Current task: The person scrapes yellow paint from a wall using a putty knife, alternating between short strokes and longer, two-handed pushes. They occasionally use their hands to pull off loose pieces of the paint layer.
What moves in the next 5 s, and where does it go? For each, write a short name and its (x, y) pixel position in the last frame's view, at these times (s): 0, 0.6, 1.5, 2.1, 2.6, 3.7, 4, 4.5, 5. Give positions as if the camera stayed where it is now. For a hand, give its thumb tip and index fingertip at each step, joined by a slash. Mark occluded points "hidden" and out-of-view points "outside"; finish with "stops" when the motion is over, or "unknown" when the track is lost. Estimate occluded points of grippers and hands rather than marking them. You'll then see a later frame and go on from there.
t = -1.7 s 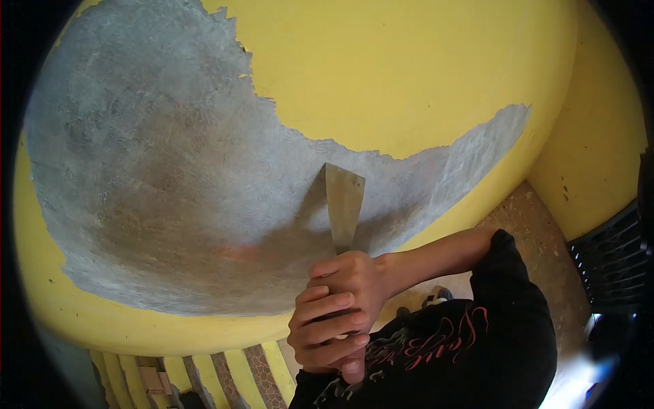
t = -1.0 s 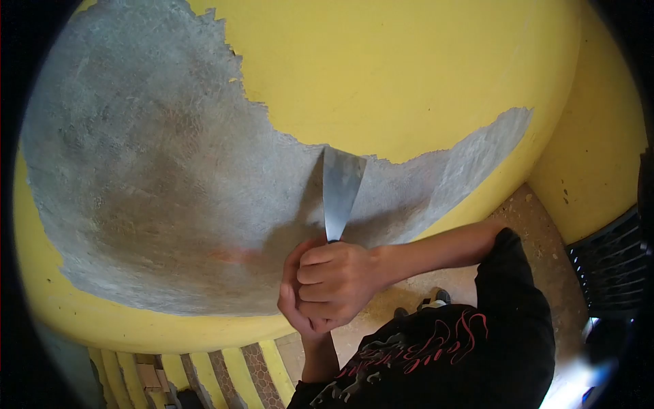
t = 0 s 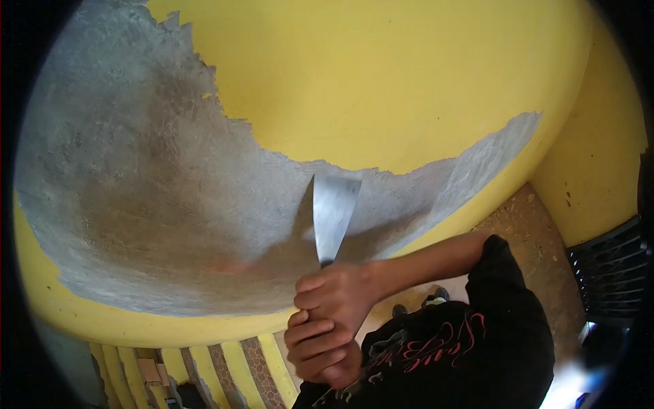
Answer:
metal putty knife: (328, 247) (335, 252) (457, 314) (416, 327) (410, 293) (404, 216) (403, 216) (406, 219) (411, 214)
left hand: (328, 357)/(331, 340) (362, 374)/(362, 358) (424, 286)/(451, 298) (411, 326)/(410, 320) (403, 303)/(407, 292) (400, 222)/(421, 241) (398, 220)/(420, 240) (404, 221)/(428, 239) (410, 220)/(436, 240)
right hand: (315, 328)/(328, 315) (344, 317)/(348, 324) (449, 332)/(457, 325) (415, 348)/(426, 332) (413, 310)/(404, 320) (407, 239)/(399, 246) (405, 239)/(396, 244) (412, 240)/(404, 245) (419, 237)/(413, 241)

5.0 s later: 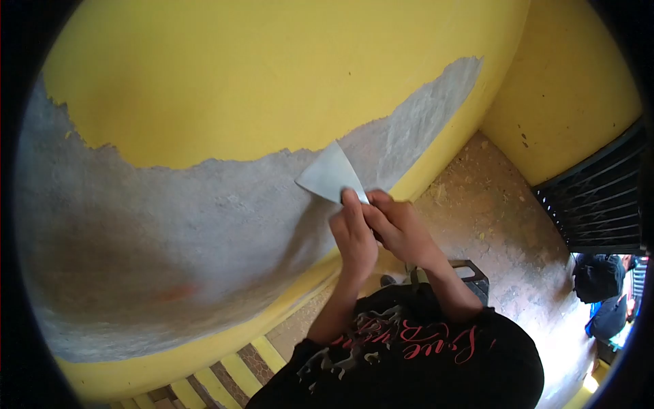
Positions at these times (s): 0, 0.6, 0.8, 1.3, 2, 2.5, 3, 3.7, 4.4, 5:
metal putty knife: (350, 189) (354, 189) (349, 182) (360, 192) (352, 190) (355, 181) (354, 181) (351, 183) (337, 192) (326, 183)
left hand: (348, 196)/(385, 211) (351, 192)/(389, 205) (344, 184)/(386, 199) (353, 190)/(395, 200) (342, 190)/(383, 205) (349, 183)/(384, 200) (348, 181)/(379, 201) (347, 184)/(374, 218) (332, 190)/(361, 215) (326, 190)/(356, 218)
right hand: (365, 213)/(360, 217) (370, 214)/(366, 217) (373, 211)/(368, 213) (379, 215)/(377, 214) (369, 215)/(371, 209) (369, 203)/(369, 197) (367, 205)/(370, 207) (362, 203)/(366, 204) (349, 213)/(346, 221) (343, 215)/(330, 212)

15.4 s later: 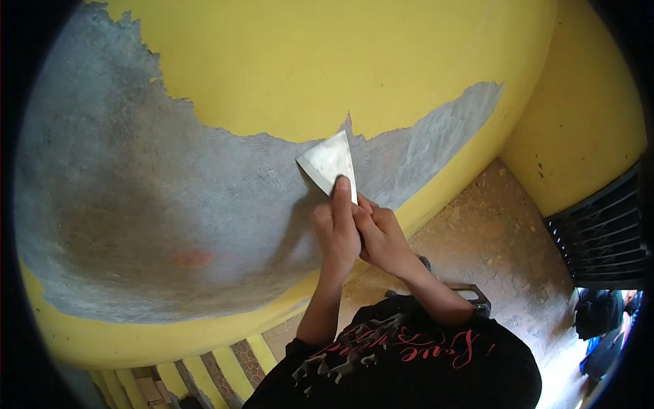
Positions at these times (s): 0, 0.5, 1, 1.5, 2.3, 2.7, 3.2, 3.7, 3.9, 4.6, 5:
metal putty knife: (340, 182) (338, 179) (336, 177) (335, 184) (342, 182) (345, 180) (348, 166) (347, 164) (351, 173) (348, 155) (351, 170)
left hand: (342, 179)/(363, 213) (338, 178)/(359, 212) (334, 177)/(355, 207) (336, 181)/(351, 211) (342, 177)/(361, 204) (348, 178)/(370, 206) (351, 166)/(372, 201) (350, 160)/(373, 194) (352, 164)/(375, 198) (348, 159)/(370, 193) (350, 158)/(371, 194)
right hand: (353, 205)/(334, 207) (349, 205)/(329, 201) (347, 204)/(327, 212) (352, 206)/(340, 240) (359, 198)/(352, 234) (367, 196)/(360, 232) (369, 188)/(344, 195) (365, 182)/(343, 184) (365, 190)/(345, 193) stops

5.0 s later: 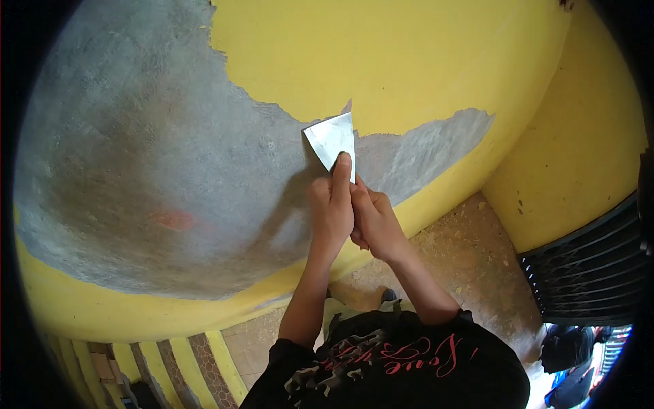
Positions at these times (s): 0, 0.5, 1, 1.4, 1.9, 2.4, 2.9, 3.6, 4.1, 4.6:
metal putty knife: (341, 162) (353, 234) (348, 243) (366, 244) (336, 184) (334, 175) (332, 167) (337, 178) (334, 166) (333, 171)
left hand: (344, 148)/(356, 187) (354, 232)/(364, 255) (352, 244)/(363, 250) (368, 250)/(378, 247) (343, 227)/(312, 199) (322, 211)/(346, 201) (328, 195)/(359, 192) (328, 200)/(366, 204) (347, 210)/(364, 197) (355, 215)/(362, 202)
right hand: (353, 180)/(331, 186) (362, 257)/(356, 251) (365, 267)/(368, 244) (374, 269)/(374, 247) (344, 223)/(342, 185) (340, 214)/(338, 176) (340, 211)/(334, 164) (341, 219)/(339, 171) (342, 215)/(334, 164) (340, 216)/(334, 172)

